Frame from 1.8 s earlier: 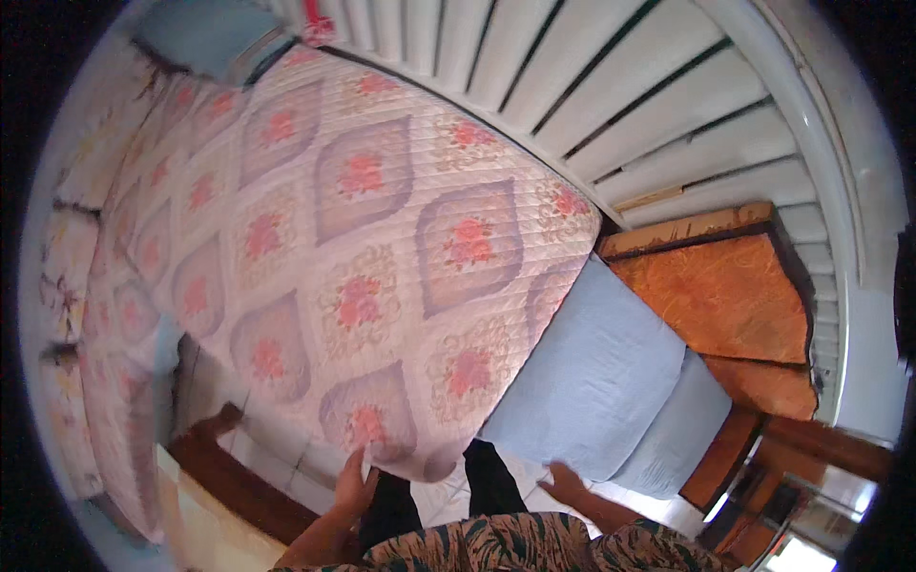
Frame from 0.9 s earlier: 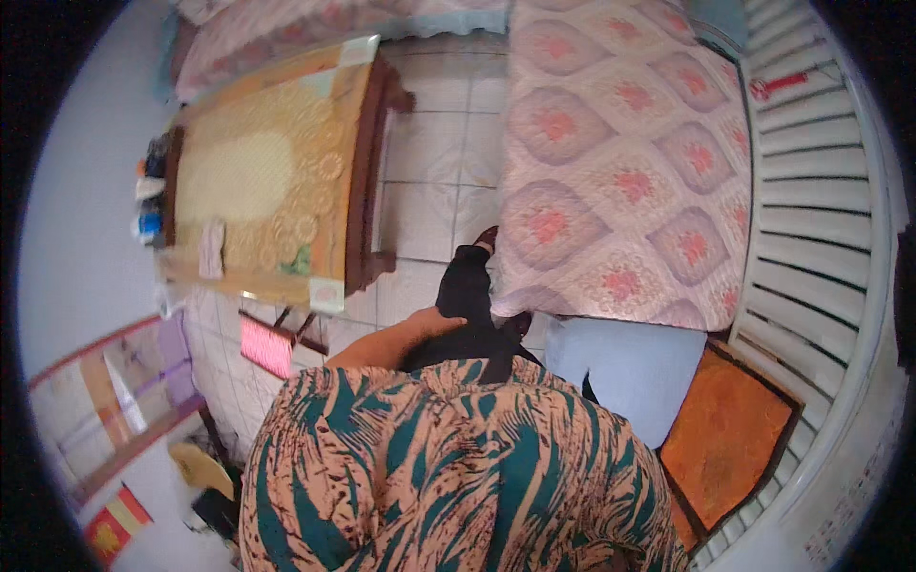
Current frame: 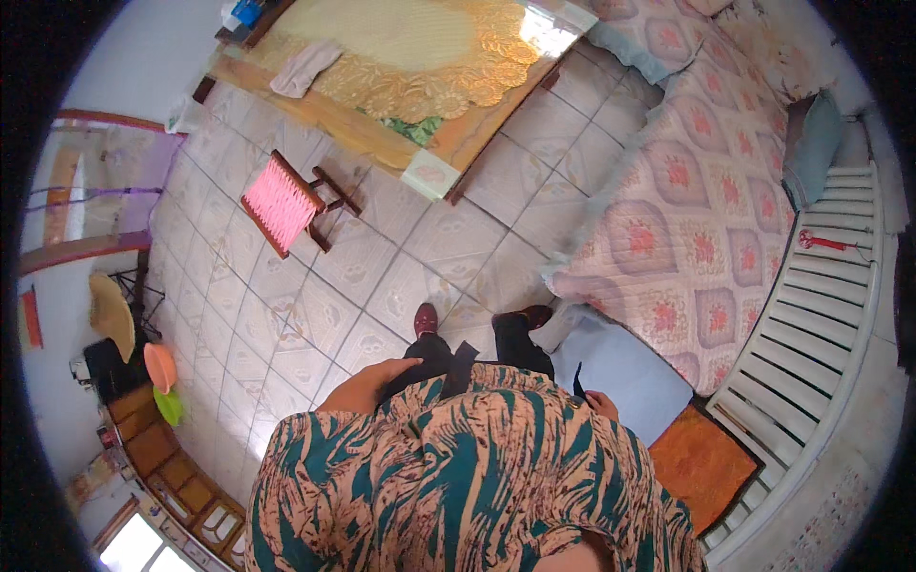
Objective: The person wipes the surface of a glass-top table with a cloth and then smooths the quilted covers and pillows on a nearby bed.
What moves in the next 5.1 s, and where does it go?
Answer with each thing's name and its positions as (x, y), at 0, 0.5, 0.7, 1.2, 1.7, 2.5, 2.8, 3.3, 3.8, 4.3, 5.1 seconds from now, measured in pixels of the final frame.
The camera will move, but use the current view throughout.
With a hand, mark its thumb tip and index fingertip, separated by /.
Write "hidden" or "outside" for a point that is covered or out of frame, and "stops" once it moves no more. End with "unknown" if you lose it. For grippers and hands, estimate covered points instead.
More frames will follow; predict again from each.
pale pink wiping cloth: (303, 69) (303, 69) (303, 69) (303, 69) (303, 69) (303, 69) (303, 69) (321, 82) (324, 68) (349, 74) (349, 74)
left hand: (421, 360)/(418, 379) (378, 371)/(383, 385) (384, 358)/(389, 372) unknown
right hand: (585, 395)/(584, 391) (504, 350)/(509, 342) (529, 345)/(532, 338) (546, 284)/(550, 283) (493, 267)/(495, 267) (452, 268)/(459, 278) (446, 278)/(450, 286) (384, 248)/(394, 259) (394, 263)/(401, 272) (393, 266)/(399, 273) (369, 234)/(371, 246)

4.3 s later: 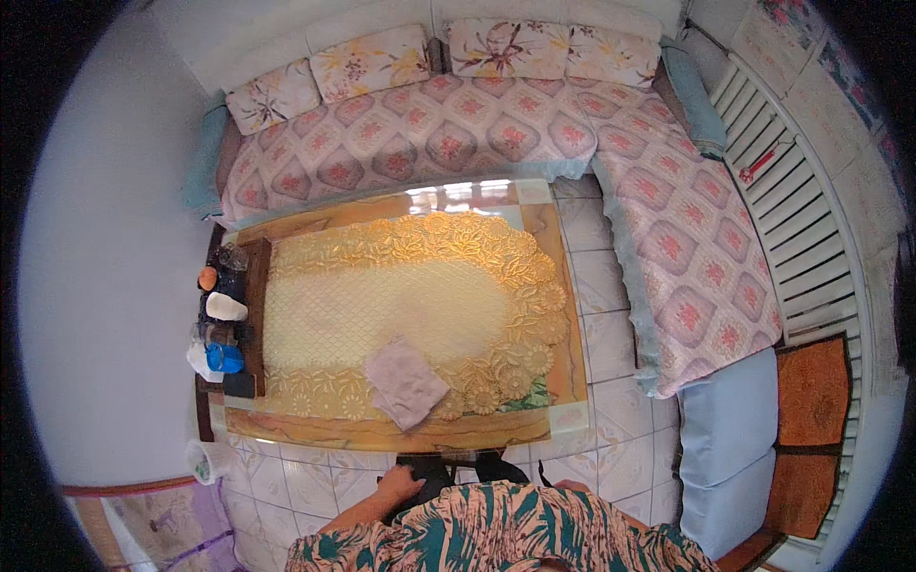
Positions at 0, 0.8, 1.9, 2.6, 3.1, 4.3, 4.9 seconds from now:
left hand: (423, 486)/(410, 470) (362, 484)/(352, 479) (383, 490)/(380, 489) (536, 451)/(529, 449) (527, 441)/(525, 448) (524, 209)/(519, 214) (462, 143)/(454, 146)
right hand: (553, 489)/(554, 487) (518, 485)/(520, 489) (543, 470)/(545, 465) (665, 478)/(670, 477) (693, 389)/(688, 388) (626, 127)/(624, 128) (626, 177)/(625, 179)

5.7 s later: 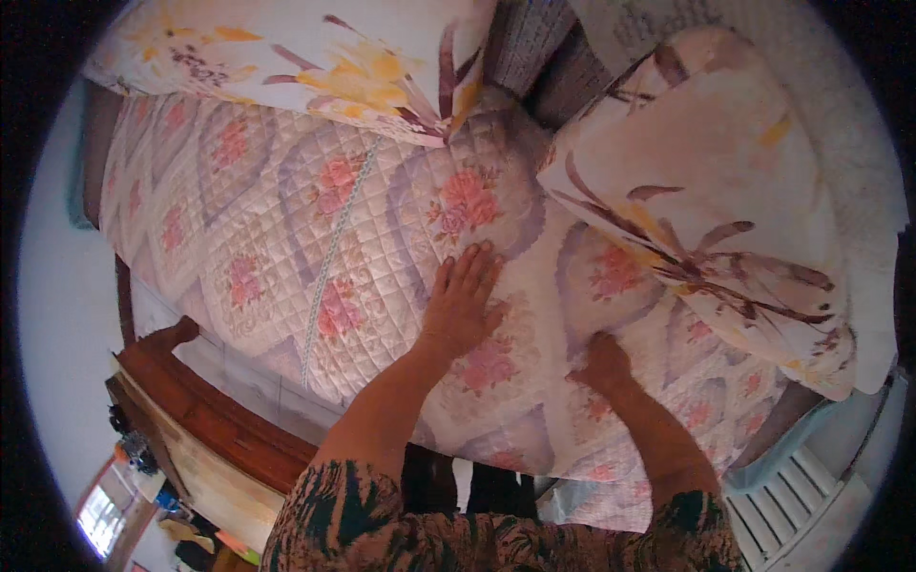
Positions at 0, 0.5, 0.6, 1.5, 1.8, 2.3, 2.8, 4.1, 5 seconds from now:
pink floral quilted cover with lace trim: (508, 315) (508, 315) (508, 315) (508, 315) (508, 315) (508, 315) (526, 312) (619, 301) (591, 307)
left hand: (498, 306)/(493, 256) (491, 211)/(483, 166) (501, 213)/(492, 168) (511, 192)/(507, 144) (500, 276)/(486, 223) (347, 344)/(297, 330) (497, 473)/(495, 438) (489, 267)/(482, 239) (487, 294)/(474, 280)
right hand: (571, 378)/(592, 338) (569, 387)/(584, 354) (568, 383)/(584, 352) (565, 382)/(584, 348) (567, 379)/(584, 342) (575, 369)/(593, 338) (462, 412)/(484, 358) (578, 358)/(595, 307) (544, 363)/(552, 315)

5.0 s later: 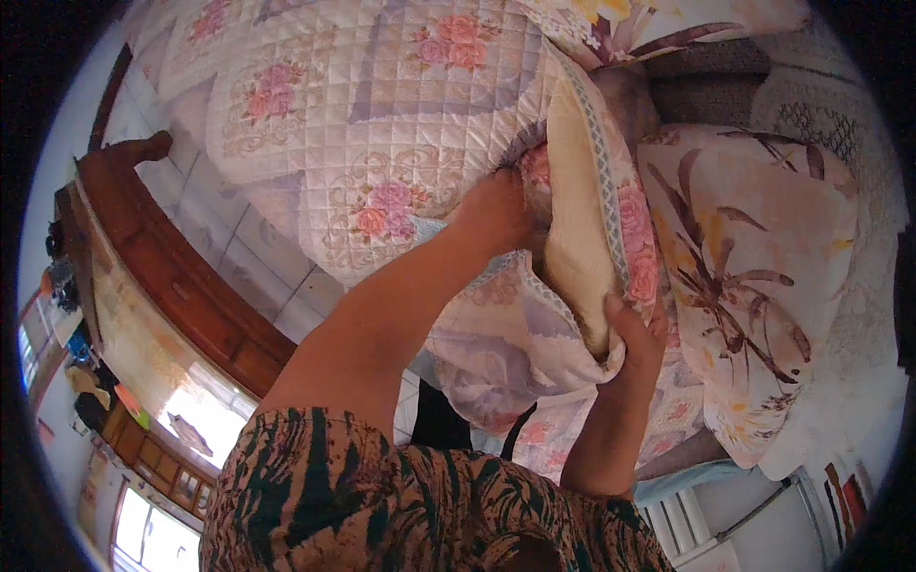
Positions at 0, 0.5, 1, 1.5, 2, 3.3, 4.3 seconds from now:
pink floral quilted cover with lace trim: (630, 272) (608, 274) (625, 268) (632, 279) (621, 274) (576, 251) (510, 255)
left hand: (526, 214)/(516, 195) (524, 212)/(506, 189) (434, 300)/(410, 255) (497, 247)/(499, 198) (484, 231)/(478, 194) (527, 211)/(527, 174) (372, 300)/(375, 259)
right hand: (614, 299)/(622, 261) (586, 298)/(596, 256) (599, 300)/(612, 264) (604, 309)/(618, 269) (587, 310)/(603, 269) (477, 310)/(491, 254) (502, 294)/(510, 277)

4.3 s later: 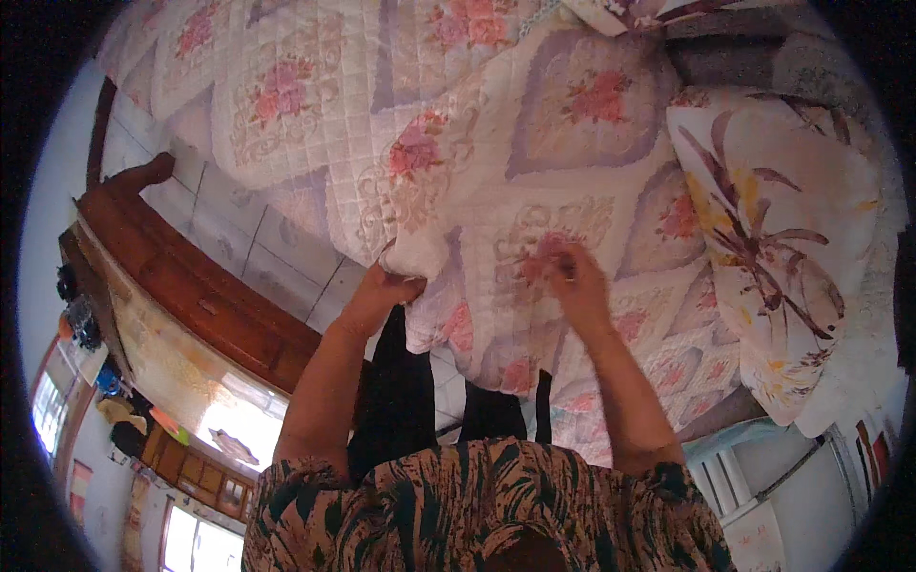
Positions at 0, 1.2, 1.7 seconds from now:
pink floral quilted cover with lace trim: (551, 229) (553, 209) (550, 208)
left hand: (417, 287)/(413, 245) (506, 18)/(488, 4) outside
right hand: (547, 269)/(553, 251) (584, 278)/(605, 247) (578, 279)/(600, 253)

